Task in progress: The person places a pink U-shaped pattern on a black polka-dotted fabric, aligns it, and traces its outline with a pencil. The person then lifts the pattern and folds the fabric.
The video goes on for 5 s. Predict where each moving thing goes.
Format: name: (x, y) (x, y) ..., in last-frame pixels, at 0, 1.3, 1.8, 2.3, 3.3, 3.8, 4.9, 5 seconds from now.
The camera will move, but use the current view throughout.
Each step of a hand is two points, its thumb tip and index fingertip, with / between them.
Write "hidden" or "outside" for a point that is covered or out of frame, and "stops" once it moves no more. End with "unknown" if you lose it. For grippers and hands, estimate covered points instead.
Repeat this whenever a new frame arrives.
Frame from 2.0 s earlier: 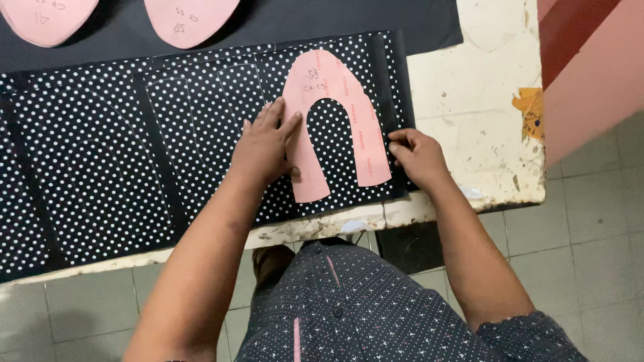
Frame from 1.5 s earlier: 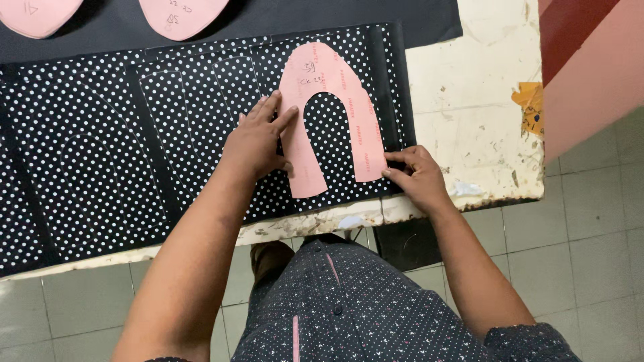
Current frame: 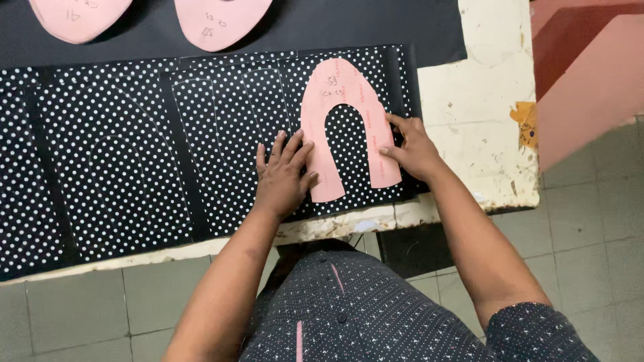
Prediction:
left hand: (316, 174)/(309, 144) (319, 199)/(304, 172) (318, 198)/(304, 171) (320, 197)/(305, 169) stops
right hand: (382, 152)/(388, 114) (390, 158)/(379, 114) (391, 156)/(380, 113) (391, 156)/(380, 111) (391, 156)/(381, 111) (391, 157)/(381, 111) (382, 159)/(382, 116) (374, 148)/(370, 123)

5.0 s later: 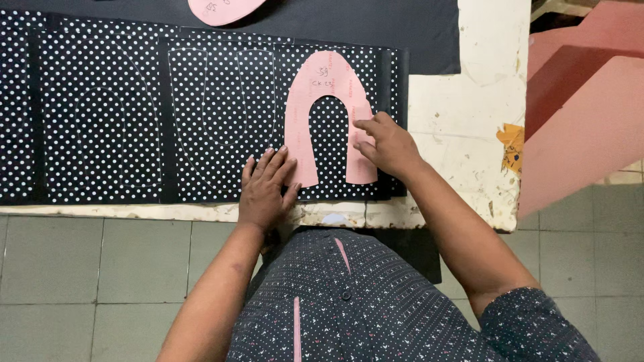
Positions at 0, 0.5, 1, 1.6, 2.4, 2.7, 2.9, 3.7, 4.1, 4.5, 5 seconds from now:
right hand: (358, 148)/(357, 122) (343, 124)/(332, 103) (343, 167)/(331, 153) (339, 201)/(332, 186) (337, 202)/(331, 186) (338, 203)/(331, 186) (338, 202)/(331, 187) (367, 186)/(376, 171) stops

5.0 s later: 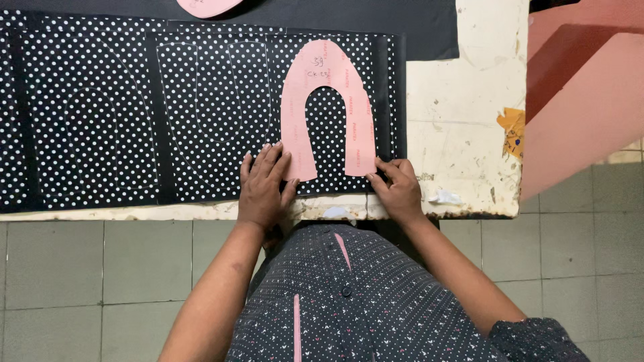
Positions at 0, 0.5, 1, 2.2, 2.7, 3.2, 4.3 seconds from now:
left hand: (296, 179)/(287, 155) (296, 179)/(291, 157) (341, 169)/(321, 138) (361, 171)/(361, 141) (362, 173)/(343, 143) (360, 172)/(356, 134) (361, 171)/(354, 138)
right hand: (369, 177)/(376, 164) (368, 175)/(377, 149) (368, 176)/(376, 149) (279, 167)/(282, 163) (281, 110)/(285, 110) (303, 26)/(309, 26) (389, 164)/(391, 162)

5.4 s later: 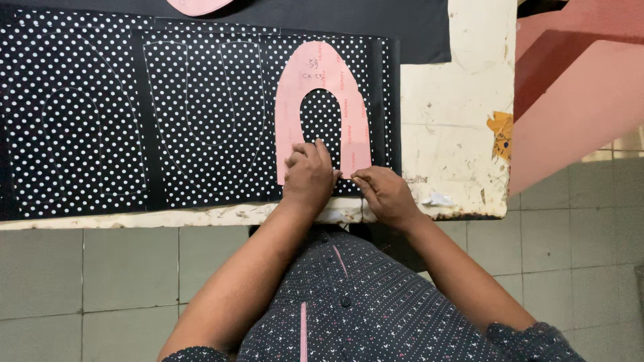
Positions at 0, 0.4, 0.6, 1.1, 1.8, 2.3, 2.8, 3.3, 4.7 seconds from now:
thin yellow pencil: (354, 178) (348, 178) (345, 171) (346, 110) (309, 89) (315, 161) (319, 180) (290, 184) (383, 154)
left hand: (339, 173)/(314, 139) (313, 165)/(308, 141) (301, 172)/(299, 152) (292, 173)/(296, 168) (298, 170)/(300, 167) (295, 164)/(295, 164) (289, 164)/(293, 162) (283, 164)/(291, 159) (285, 149)/(285, 135)
right hand: (357, 181)/(357, 177) (352, 179)/(353, 176) (350, 171)/(351, 168) (347, 109)/(351, 108) (309, 89)/(313, 86) (318, 163)/(318, 160) (322, 185)/(323, 181) (295, 188)/(294, 183) (375, 157)/(370, 151)

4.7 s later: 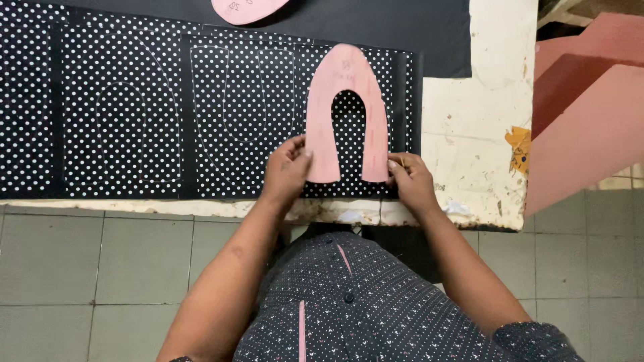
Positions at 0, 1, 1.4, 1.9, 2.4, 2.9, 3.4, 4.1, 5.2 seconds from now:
pink U-shaped paper pattern marked 39: (347, 80) (156, 87) (155, 90) (150, 96) (149, 102) (148, 103) (148, 104) (149, 105) (129, 93)
thin yellow pencil: (402, 163) (411, 168) (424, 147) (391, 95) (374, 69) (382, 67) (380, 69) (375, 70) (337, 133)
left hand: (310, 151)/(310, 139) (130, 166)/(119, 168) (126, 169)/(123, 174) (130, 177)/(128, 186) (130, 186)/(127, 192) (130, 186)/(128, 194) (128, 188)/(127, 195) (128, 188)/(128, 196) (118, 179)/(120, 185)
right hand: (394, 165)/(389, 159) (408, 174)/(411, 162) (420, 148)/(421, 142) (382, 86)/(375, 89) (356, 64)/(359, 63) (367, 61)/(369, 60) (363, 65)/(367, 65) (359, 63)/(362, 65) (320, 132)/(322, 130)

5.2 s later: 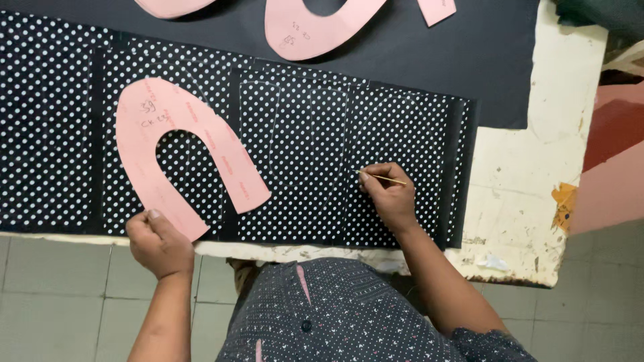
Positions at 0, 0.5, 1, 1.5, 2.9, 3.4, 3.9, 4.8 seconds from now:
pink U-shaped paper pattern marked 39: (169, 120) (170, 117) (171, 118) (171, 119) (12, 114) (37, 97) (50, 108) (36, 100)
thin yellow pencil: (383, 178) (331, 233) (329, 239) (321, 238) (293, 201) (223, 88) (207, 77) (208, 116)
left hand: (154, 211)/(155, 214) (151, 208)/(158, 210) (154, 208)/(160, 210) (155, 208)/(159, 210) (27, 213)/(27, 211) (8, 187)/(20, 196) (19, 200)/(27, 208) outside/(6, 202)
right hand: (366, 176)/(368, 173) (313, 231)/(316, 229) (311, 234)/(316, 234) (305, 235)/(308, 234) (275, 196)/(277, 194) (203, 84)/(207, 83) (190, 73)/(193, 71) (189, 113)/(193, 112)

